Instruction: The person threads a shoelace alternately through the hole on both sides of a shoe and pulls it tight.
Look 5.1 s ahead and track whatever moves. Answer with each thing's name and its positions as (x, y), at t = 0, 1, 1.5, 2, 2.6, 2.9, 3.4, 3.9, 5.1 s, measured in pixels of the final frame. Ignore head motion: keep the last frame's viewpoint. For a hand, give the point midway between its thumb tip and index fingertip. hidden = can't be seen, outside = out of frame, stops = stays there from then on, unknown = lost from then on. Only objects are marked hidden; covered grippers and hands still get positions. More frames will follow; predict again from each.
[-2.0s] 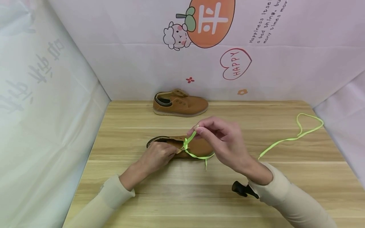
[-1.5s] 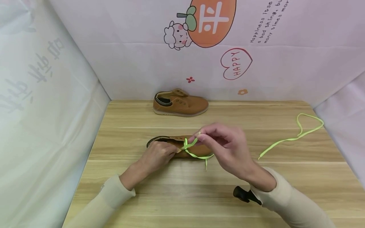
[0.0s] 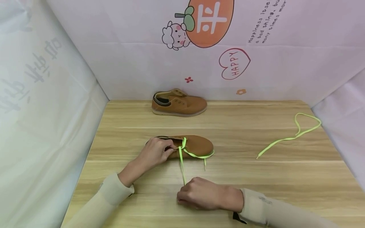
left hand: (178, 149) (178, 150) (180, 149) (179, 147) (176, 138) stops
right hand: (184, 202) (185, 199) (201, 178) (209, 166) (210, 167) (210, 166) (210, 167) (206, 169) (203, 135)

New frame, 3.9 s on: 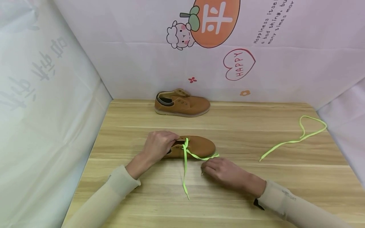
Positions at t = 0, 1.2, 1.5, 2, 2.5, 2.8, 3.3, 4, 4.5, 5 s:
right hand: (208, 170) (206, 136) (198, 131) (191, 133) (187, 136) (186, 137) (186, 137) (187, 134) (187, 133) (185, 136)

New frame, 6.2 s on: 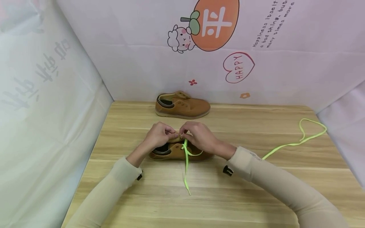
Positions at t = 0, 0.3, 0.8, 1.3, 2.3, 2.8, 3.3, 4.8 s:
right hand: (184, 135) (186, 131) (187, 127) (187, 124) (182, 122) (181, 124) (182, 124) (192, 130)

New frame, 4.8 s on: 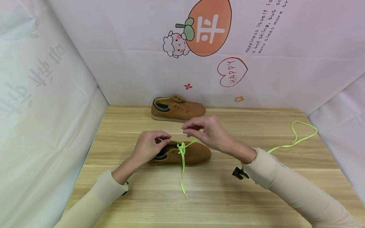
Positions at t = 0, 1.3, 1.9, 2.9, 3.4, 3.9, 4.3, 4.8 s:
neon green shoelace: (182, 149) (183, 150) (183, 153) (184, 157) (186, 157) (185, 157) (185, 160) (186, 162)
left hand: (175, 140) (174, 156) (174, 157) (174, 158) (174, 156) (172, 154) stops
right hand: (187, 133) (186, 139) (181, 148) (180, 154) (180, 154) (178, 153) stops

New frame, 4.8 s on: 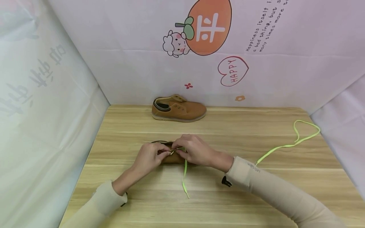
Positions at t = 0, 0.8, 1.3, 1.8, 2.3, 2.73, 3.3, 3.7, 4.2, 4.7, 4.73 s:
neon green shoelace: (186, 162) (186, 165) (186, 165) (186, 165) (181, 150) (183, 150) stops
right hand: (178, 150) (176, 155) (176, 154) (178, 153) (184, 151) (195, 148) (215, 146) (222, 144) (226, 139) (216, 153) (214, 155)

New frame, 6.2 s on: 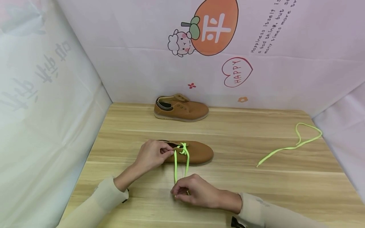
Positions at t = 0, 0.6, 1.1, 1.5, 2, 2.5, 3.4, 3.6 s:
left hand: (177, 153) (177, 152) (177, 153) (178, 151) (174, 139) (177, 143) stops
right hand: (178, 197) (177, 198) (181, 192) (188, 189) (189, 191) (190, 187) (187, 184) (187, 183)

